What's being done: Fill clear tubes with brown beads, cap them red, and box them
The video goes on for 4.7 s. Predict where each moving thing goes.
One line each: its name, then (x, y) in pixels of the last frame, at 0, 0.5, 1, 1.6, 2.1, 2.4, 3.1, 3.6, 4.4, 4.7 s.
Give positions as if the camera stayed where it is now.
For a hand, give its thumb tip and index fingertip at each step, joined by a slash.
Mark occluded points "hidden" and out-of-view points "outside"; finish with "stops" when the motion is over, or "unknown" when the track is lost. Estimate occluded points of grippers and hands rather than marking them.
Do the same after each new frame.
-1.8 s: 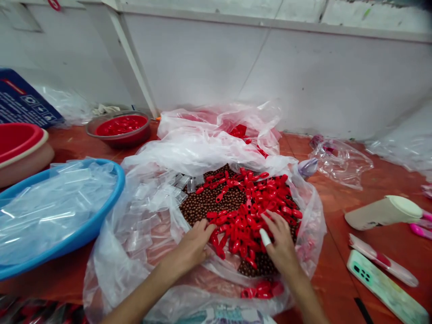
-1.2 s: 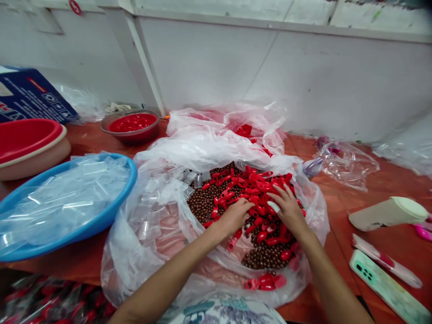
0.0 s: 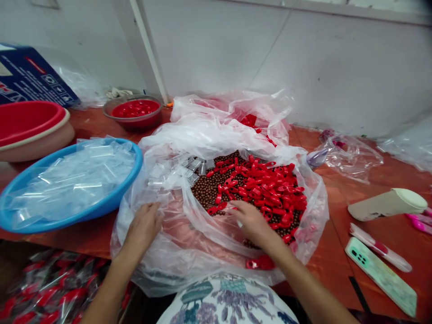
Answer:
clear plastic tube: hidden hidden (199, 205) (200, 199) (200, 202) (203, 190) (207, 190) (220, 198) (232, 208) (232, 217)
left hand: (163, 214)/(164, 204) (172, 212)/(173, 202) (201, 204)/(203, 193) (203, 202)/(204, 192) (205, 203)/(205, 195) (202, 192)/(204, 181) (205, 190)/(210, 189) (221, 198)/(222, 196) (232, 211)/(235, 206) (229, 222)/(231, 214)
right hand: (240, 215)/(229, 208) (262, 204)/(250, 197) (228, 209)/(221, 205) (227, 203)/(228, 199) (247, 214)/(236, 205) (232, 215)/(218, 208) (260, 210)/(245, 193) (269, 236)/(252, 217) (246, 226)/(239, 215) (248, 220)/(246, 211)

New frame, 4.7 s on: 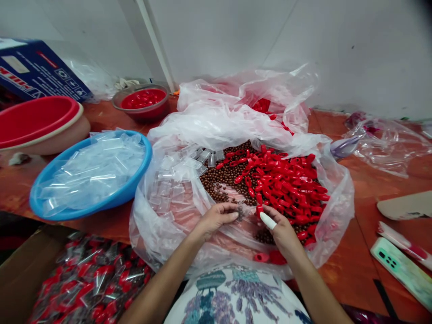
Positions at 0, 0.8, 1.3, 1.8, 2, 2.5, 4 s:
clear plastic tube: (243, 212) (244, 203) (246, 206) (250, 203) (257, 201) (259, 208) (252, 215)
red plastic cap: (260, 212) (266, 211) (271, 212) (271, 213) (278, 214) (276, 206) (265, 205)
left hand: (240, 217)/(242, 209) (241, 201)/(246, 199) (239, 203)/(246, 203) (246, 202)/(251, 201) (258, 202)/(260, 200) (258, 210)/(258, 200) (250, 218)/(250, 209)
right hand: (261, 216)/(258, 206) (268, 216)/(267, 206) (272, 218)/(272, 208) (273, 221)/(273, 210) (279, 220)/(279, 211) (280, 212)/(280, 203) (269, 212)/(266, 201)

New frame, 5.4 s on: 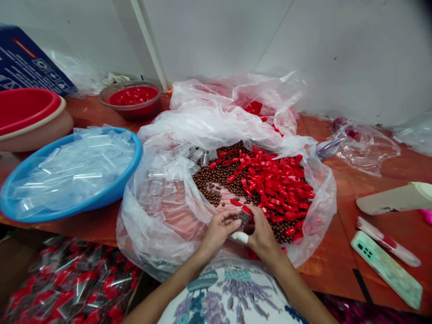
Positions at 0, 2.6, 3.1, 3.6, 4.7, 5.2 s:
clear plastic tube: (244, 221) hidden hidden (211, 240) stops
red plastic cap: (242, 207) hidden hidden (203, 234) stops
clear plastic tube: hidden hidden hidden hidden (246, 203) (256, 213)

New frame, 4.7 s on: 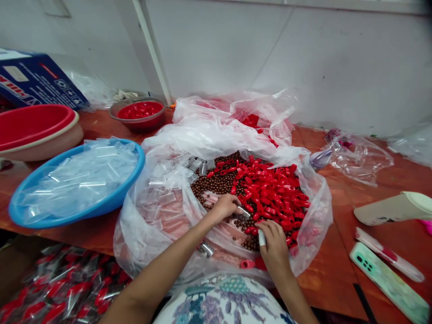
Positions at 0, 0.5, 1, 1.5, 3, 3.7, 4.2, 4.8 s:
clear plastic tube: (243, 212) (253, 222) (239, 219) (238, 230) (233, 249) (231, 253) (218, 251) (218, 251)
red plastic cap: hidden hidden (261, 225) (263, 217) (233, 232) (233, 238) (215, 240) (215, 240)
left hand: (241, 213)/(242, 207) (253, 220)/(249, 218) (237, 220)/(239, 213) (237, 232)/(239, 220) (228, 218)/(245, 228) (231, 226)/(242, 231) (179, 208)/(181, 203) (174, 199)/(172, 192)
right hand: (266, 238)/(255, 225) (274, 232)/(267, 222) (265, 232)/(262, 218) (267, 223)/(265, 215) (234, 256)/(240, 228) (231, 258)/(231, 230) (217, 269)/(215, 234) (240, 244)/(231, 235)

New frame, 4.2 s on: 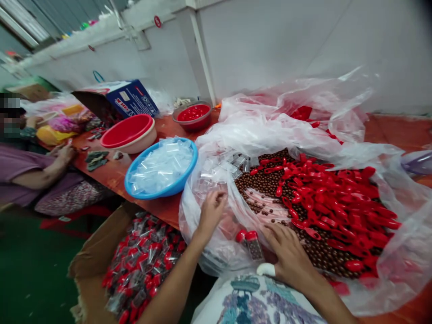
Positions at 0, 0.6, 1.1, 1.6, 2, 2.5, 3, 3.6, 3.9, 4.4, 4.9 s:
clear plastic tube: hidden (209, 176) (246, 181) (262, 184) (278, 193) (279, 205) (271, 211) (278, 219) (279, 222) (283, 227) (271, 238)
red plastic cap: hidden hidden hidden hidden hidden hidden hidden (288, 215) (288, 217) (288, 218) (278, 228)
left hand: (227, 198)/(228, 194) (222, 189)/(220, 183) (251, 185)/(252, 180) (263, 183)/(262, 178) (278, 192)/(278, 187) (279, 204)/(276, 198) (270, 215)/(269, 208) (277, 224)/(278, 212) (279, 226)/(280, 214) (283, 231)/(282, 217) (272, 213)/(281, 215)
right hand: (263, 264)/(262, 229) (289, 246)/(277, 235) (288, 248)/(276, 235) (288, 247)/(275, 234) (291, 247)/(277, 233) (317, 244)/(305, 231) (290, 220)/(279, 213) (295, 220)/(288, 210) (298, 228)/(286, 211) (283, 234)/(285, 212) (286, 239)/(287, 226)

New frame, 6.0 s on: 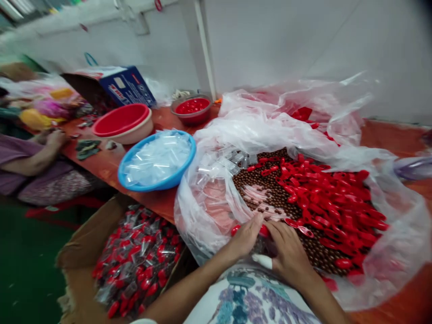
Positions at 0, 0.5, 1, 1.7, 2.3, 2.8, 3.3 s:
red plastic cap: (263, 231) (254, 231) stops
clear plastic tube: hidden (200, 180) (257, 195) (275, 201) (282, 203) (297, 214) (280, 212)
left hand: (258, 217)/(268, 215) (202, 196)/(206, 192) (256, 192)/(256, 185) (272, 199)/(273, 193) (278, 202)/(278, 196) (293, 213)/(290, 206) (280, 217)/(281, 209)
right hand: (262, 250)/(263, 223) (279, 240)/(267, 226) (298, 247)/(282, 228) (308, 254)/(290, 231) (307, 254)/(290, 232) (311, 254)/(294, 233) (306, 236)/(300, 225)

